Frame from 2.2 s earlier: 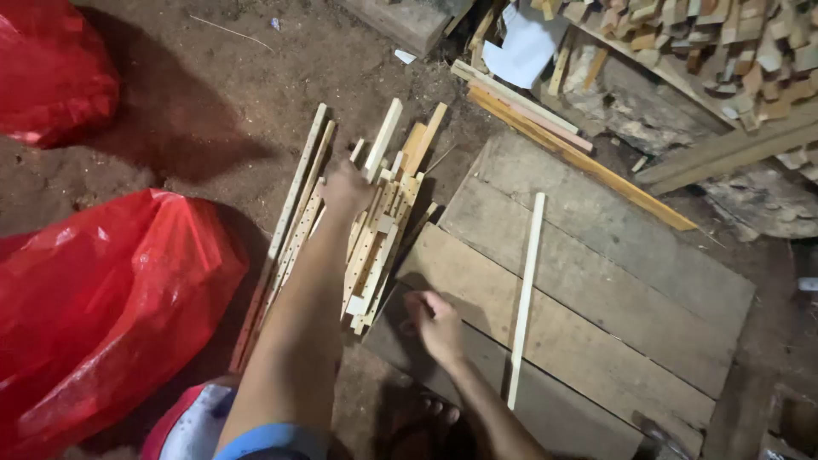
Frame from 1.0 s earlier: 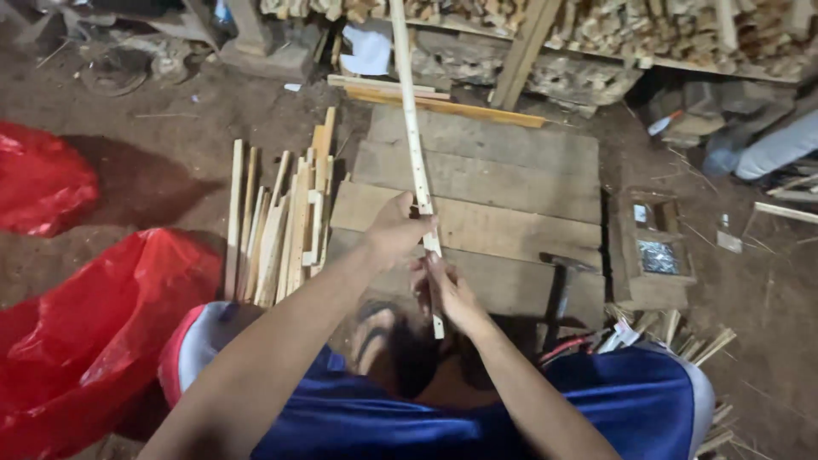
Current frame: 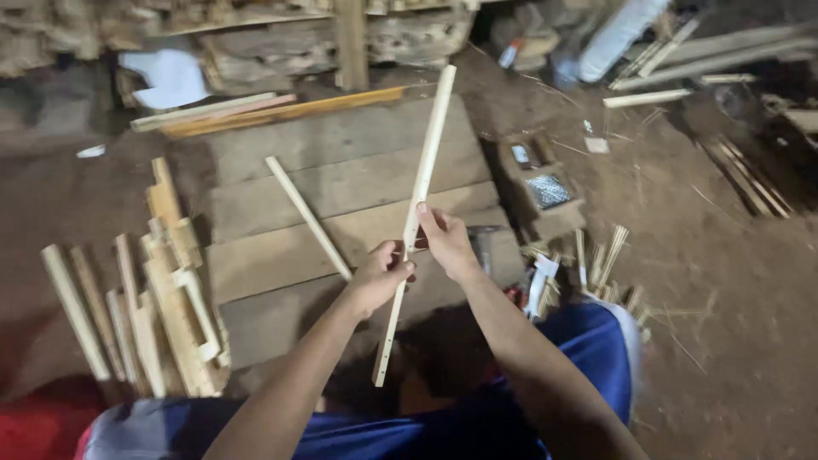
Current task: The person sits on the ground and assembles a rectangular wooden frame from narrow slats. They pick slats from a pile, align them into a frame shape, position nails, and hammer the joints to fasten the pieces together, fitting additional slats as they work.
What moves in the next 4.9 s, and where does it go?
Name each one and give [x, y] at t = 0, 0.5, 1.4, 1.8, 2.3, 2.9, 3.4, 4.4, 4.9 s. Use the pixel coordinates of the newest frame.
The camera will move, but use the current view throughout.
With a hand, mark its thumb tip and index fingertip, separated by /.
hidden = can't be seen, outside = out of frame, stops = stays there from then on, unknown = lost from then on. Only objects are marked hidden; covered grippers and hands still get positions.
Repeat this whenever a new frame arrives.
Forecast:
long wooden slat with drilled holes: [413, 224] [488, 227] [446, 230] [430, 232] [437, 231] [437, 231] [432, 231] [396, 237] [286, 214]
handful of small nails: hidden hidden hidden hidden [561, 200] [573, 195] [567, 201] [471, 277] [453, 275]
left hand: [413, 265]/[407, 251] [490, 251]/[479, 243] [453, 253]/[438, 247] [440, 251]/[426, 246] [445, 249]/[429, 243] [443, 252]/[429, 245] [440, 256]/[426, 250] [404, 265]/[395, 257] [310, 225]/[301, 220]
right hand: [415, 205]/[413, 218] [553, 205]/[563, 204] [547, 209]/[559, 208] [554, 202]/[560, 203] [561, 196]/[566, 194] [587, 189]/[579, 190] [572, 192]/[569, 192] [469, 256]/[467, 253] [372, 309]/[377, 311]

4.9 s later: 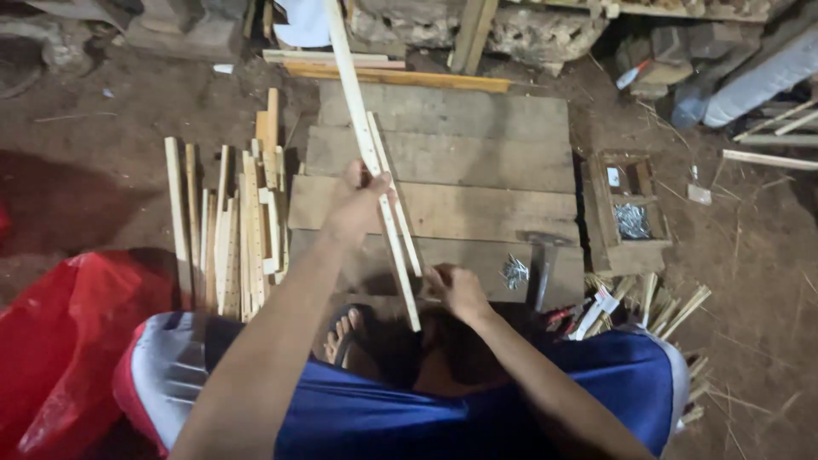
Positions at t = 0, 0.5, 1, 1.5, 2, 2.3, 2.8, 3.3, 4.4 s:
long wooden slat with drilled holes: [371, 160] [363, 140] [400, 141] [379, 137] [391, 123] [391, 124] [400, 131] [406, 136] [403, 142]
shorter plain wooden slat: [395, 198] [430, 150] [549, 116] [517, 157] [480, 159] [495, 160] [597, 42] outside outside
left hand: [390, 176]/[382, 169] [393, 165]/[387, 165] [423, 172]/[421, 164] [406, 151]/[407, 145] [413, 146]/[414, 145] [408, 107]/[408, 104] [447, 29]/outside outside outside
right hand: [422, 274]/[425, 278] [421, 228]/[420, 228] [465, 144]/[461, 140] [472, 153]/[474, 163] [449, 144]/[453, 135] [459, 105]/[456, 102] outside outside outside

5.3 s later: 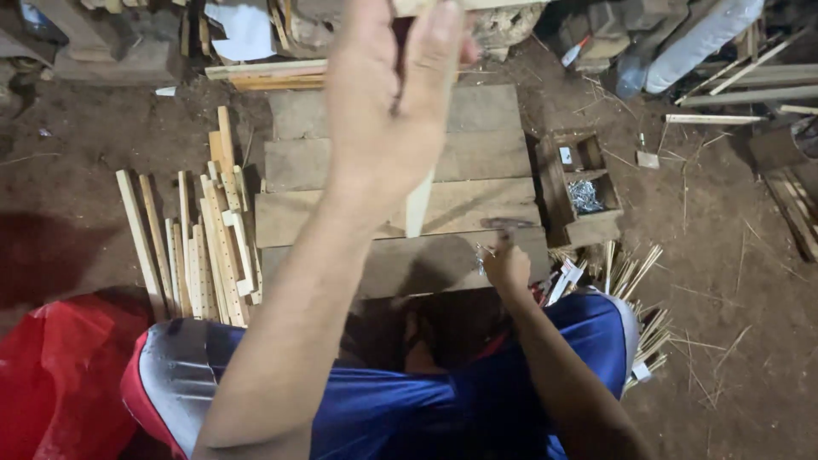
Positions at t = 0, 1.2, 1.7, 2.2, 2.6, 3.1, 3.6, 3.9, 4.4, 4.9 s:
long wooden slat with drilled holes: [427, 160] [467, 234] [468, 232] [468, 208] [459, 221] [449, 227] [447, 232] [447, 231] [455, 221] [473, 233]
shorter plain wooden slat: [511, 4] [705, 50] [727, 47] [788, 22] [811, 13] [813, 23] [807, 30] [808, 26] outside outside
single small nail: hidden hidden [489, 238] [526, 184] [589, 117] [542, 8] [531, 12] [529, 14] [537, 11] hidden
left hand: [450, 12]/outside [556, 72]/[553, 38] [558, 64]/[561, 29] [539, 40]/[546, 18] [539, 53]/[539, 26] [540, 58]/[543, 39] [544, 58]/[545, 40] [542, 57]/[545, 40] [527, 22]/[545, 15] [556, 55]/[570, 43]
right hand: [481, 253]/[492, 252] [472, 251]/[476, 252] [492, 231]/[491, 227] [535, 185]/[529, 179] [607, 105]/[634, 24] [569, 3]/outside outside [557, 7]/outside [561, 7]/[550, 10] [666, 114]/[649, 119]

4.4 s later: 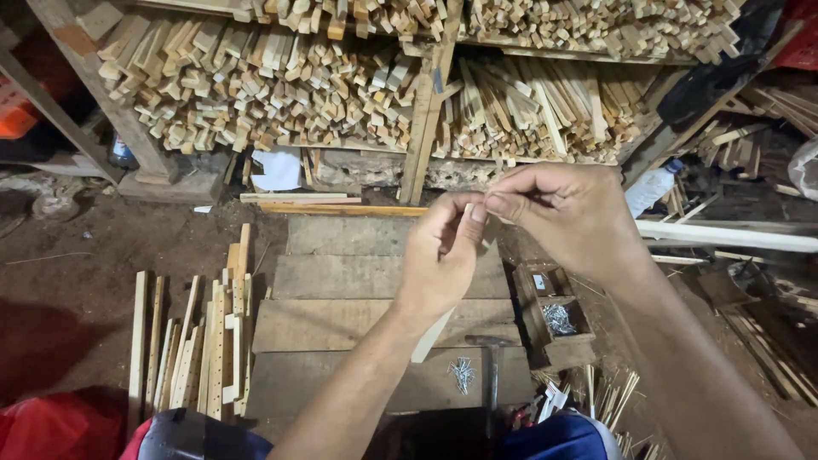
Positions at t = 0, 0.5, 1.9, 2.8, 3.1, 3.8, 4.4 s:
shorter plain wooden slat: [652, 230] [637, 243] [671, 234] [668, 236] [671, 236] [667, 234] [652, 237]
hammer with dark handle: [492, 371] [492, 371] [586, 214] [580, 211] [582, 212] [600, 186] [511, 177]
left hand: [479, 204]/[490, 200] [494, 224]/[501, 219] [489, 214]/[494, 215] [495, 216]/[499, 216] [494, 217]/[499, 216] [492, 218]/[498, 214] [496, 221]/[487, 197]
right hand: [496, 199]/[490, 200] [571, 260]/[561, 263] [620, 265]/[597, 162] [625, 268]/[603, 169] [621, 269]/[597, 169] [631, 268]/[614, 161] [524, 200]/[546, 233]

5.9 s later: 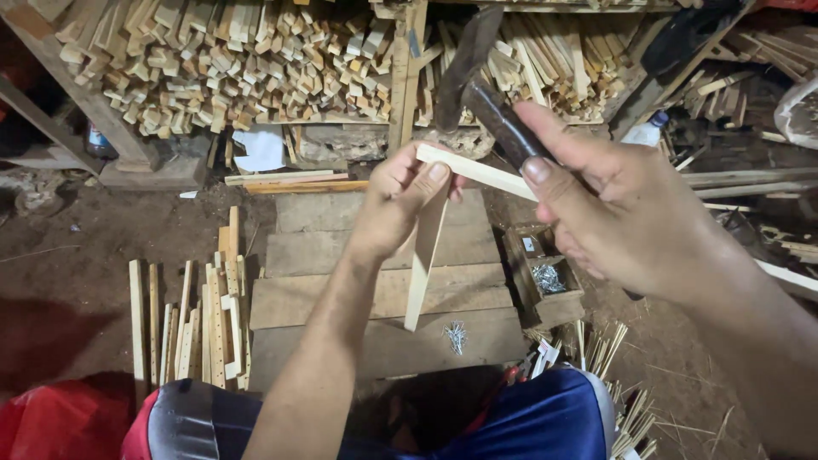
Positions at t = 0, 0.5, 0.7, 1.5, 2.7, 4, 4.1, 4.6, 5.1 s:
long wooden slat with drilled holes: [426, 249] [423, 255] [422, 272] [425, 279] [418, 294] [417, 302] [417, 300] [347, 213] [356, 271]
shorter plain wooden slat: [601, 215] [578, 139] [586, 153] [621, 189] [618, 191] [624, 200] [621, 196] [501, 51] [155, 81]
hammer with dark handle: [507, 132] [500, 124] [509, 128] [523, 128] [539, 144] [531, 167] [539, 154] [502, 290] [422, 330]
left hand: [445, 171]/[456, 165] [444, 166]/[444, 148] [451, 177]/[452, 160] [463, 180]/[469, 168] [469, 186]/[474, 172] [471, 192]/[474, 184] [471, 191]/[475, 180] [289, 82]/[320, 93] [306, 123]/[320, 137]
right hand: [541, 178]/[520, 99] [535, 171]/[522, 94] [545, 177]/[525, 99] [566, 184]/[541, 102] [603, 190]/[575, 105] [578, 210]/[551, 137] [574, 210]/[553, 131] [536, 312]/[527, 262] [423, 329]/[424, 316]

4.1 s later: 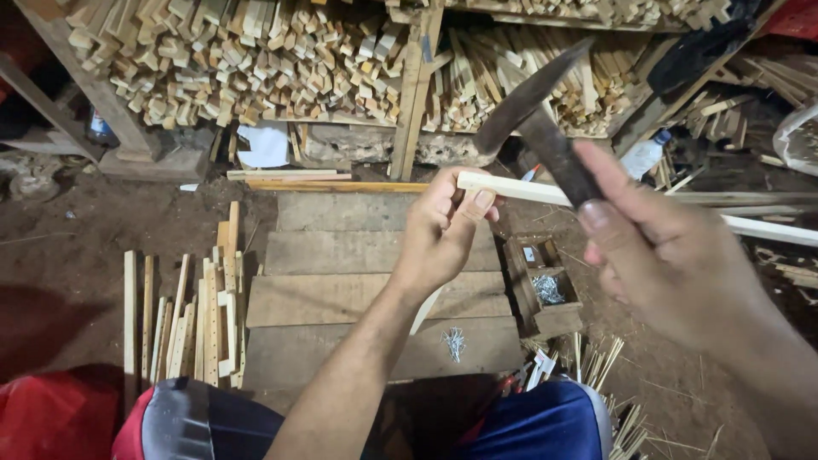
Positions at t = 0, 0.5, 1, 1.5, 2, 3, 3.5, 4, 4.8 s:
long wooden slat with drilled holes: [427, 304] [358, 214] [363, 273] [381, 265] [418, 214] [383, 196] [405, 238] [426, 261] [417, 259]
shorter plain wooden slat: [636, 208] [520, 60] [175, 75] [166, 171] hidden hidden [544, 132] [574, 155] [575, 159]
hammer with dark handle: [562, 164] [518, 297] [428, 334] [440, 342] stops
left hand: [486, 197]/[490, 186] [308, 82]/[337, 94] [321, 123]/[334, 137] [366, 126]/[392, 143] [420, 158]/[430, 151] [389, 148]/[380, 147] [410, 212]/[405, 198] [447, 178]/[443, 154] [441, 181]/[438, 167]
right hand: [591, 220]/[572, 141] [544, 320]/[536, 270] [424, 333]/[425, 320] [407, 345]/[390, 353] [408, 266]/[402, 264] [405, 285]/[389, 278] [441, 331]/[445, 329] [461, 342]/[470, 342] [462, 332]/[467, 334]

